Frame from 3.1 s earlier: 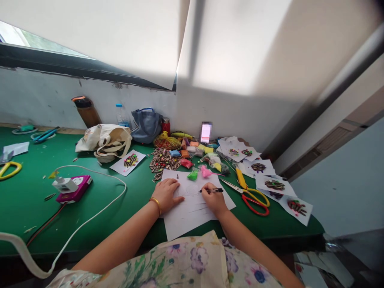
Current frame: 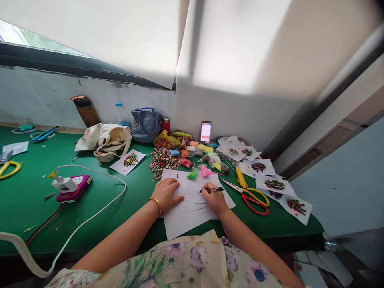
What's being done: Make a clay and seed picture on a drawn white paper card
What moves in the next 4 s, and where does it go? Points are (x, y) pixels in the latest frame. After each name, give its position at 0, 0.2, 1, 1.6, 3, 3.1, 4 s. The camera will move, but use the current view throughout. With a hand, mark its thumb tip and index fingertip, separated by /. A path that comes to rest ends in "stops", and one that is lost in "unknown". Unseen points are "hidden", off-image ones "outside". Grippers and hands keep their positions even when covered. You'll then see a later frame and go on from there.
left hand: (183, 198)/(181, 186) (183, 198)/(181, 186) (183, 197)/(181, 186) (183, 197)/(181, 185) (185, 200)/(181, 183) (184, 199)/(181, 183) (182, 190)/(180, 184)
right hand: (205, 190)/(203, 192) (207, 188)/(205, 190) (205, 187)/(203, 188) (209, 183)/(206, 180) (212, 190)/(206, 181) (216, 190)/(207, 180) (217, 167)/(216, 169)

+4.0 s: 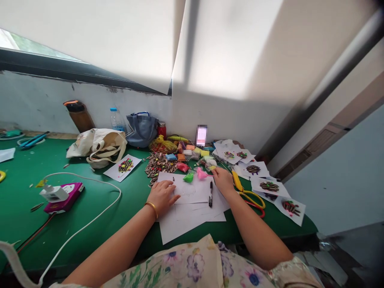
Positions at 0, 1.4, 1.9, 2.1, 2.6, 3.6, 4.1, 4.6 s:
small bag of white clay: (211, 162) (188, 188) (187, 189) (188, 189) (189, 190) stops
left hand: (179, 195)/(177, 189) (184, 190)/(182, 186) (182, 191)/(181, 190) (184, 191)/(181, 189) (184, 191)/(183, 190) (178, 189)/(181, 188) (186, 196)/(187, 191) (186, 194)/(185, 191)
right hand: (214, 171)/(213, 173) (189, 191)/(187, 186) (189, 193)/(185, 187) (188, 193)/(185, 187) (189, 192)/(186, 187) (187, 195)/(186, 185) (188, 195)/(188, 191) (189, 194)/(189, 190)

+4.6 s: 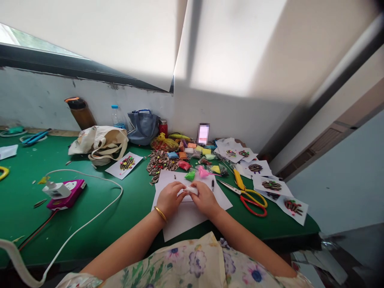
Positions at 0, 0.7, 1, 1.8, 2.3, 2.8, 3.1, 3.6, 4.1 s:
small bag of white clay: (191, 190) (193, 192) (193, 192) (193, 191) (210, 183) (214, 184) stops
small piece of white clay: hidden hidden hidden (178, 185) (181, 184) (183, 187) (183, 188) (185, 188) (186, 190)
left hand: (187, 192)/(186, 189) (189, 194)/(189, 190) (187, 191)/(187, 191) (183, 185)/(181, 185) (185, 186)/(184, 182) (183, 184)/(186, 188) (183, 186)/(191, 188) (186, 188)/(184, 185) (188, 193)/(185, 190)
right hand: (191, 192)/(190, 188) (192, 194)/(190, 190) (192, 194)/(191, 190) (191, 194)/(190, 190) (212, 186)/(209, 180) (186, 194)/(185, 185) (185, 191)/(186, 183) (187, 193)/(186, 186) (190, 190)/(187, 191)

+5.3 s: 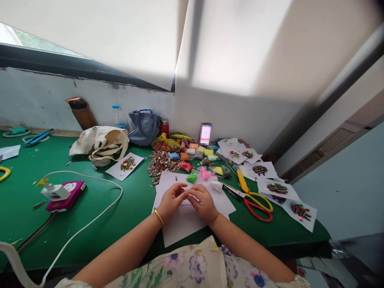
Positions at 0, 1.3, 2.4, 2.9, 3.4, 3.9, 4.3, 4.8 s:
small bag of white clay: (217, 186) (195, 191) (194, 196) stops
left hand: (188, 192)/(187, 186) (187, 191)/(186, 188) (190, 196)/(190, 198) (189, 194)/(188, 198) (190, 196)/(189, 198) (191, 196)/(189, 199) (189, 194)/(188, 198) (187, 191)/(187, 192)
right hand: (188, 197)/(184, 193) (197, 195)/(194, 186) (193, 198)/(189, 192) (194, 197)/(191, 196) (194, 199)/(190, 194) (195, 199)/(191, 197) stops

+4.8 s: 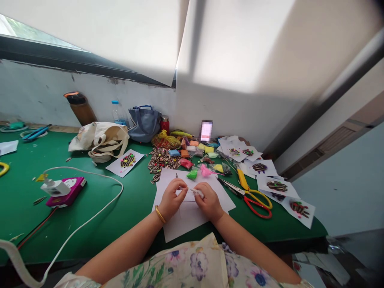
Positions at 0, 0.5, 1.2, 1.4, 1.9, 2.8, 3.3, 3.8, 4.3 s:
small bag of white clay: (197, 192) (216, 181) (223, 186) stops
left hand: (187, 188)/(188, 189) (184, 183)/(186, 180) (191, 190)/(188, 180) (186, 184)/(189, 185) (191, 189)/(190, 193) (190, 190)/(188, 191) (189, 191)/(190, 189) (191, 190)/(190, 194) (191, 191)/(189, 194)
right hand: (197, 194)/(194, 192) (218, 183)/(213, 174) (189, 192)/(187, 190) (192, 191)/(189, 189) (192, 191)/(191, 190) (194, 191)/(189, 188) (193, 190)/(191, 192) (191, 193)/(189, 193) (193, 190)/(191, 188)

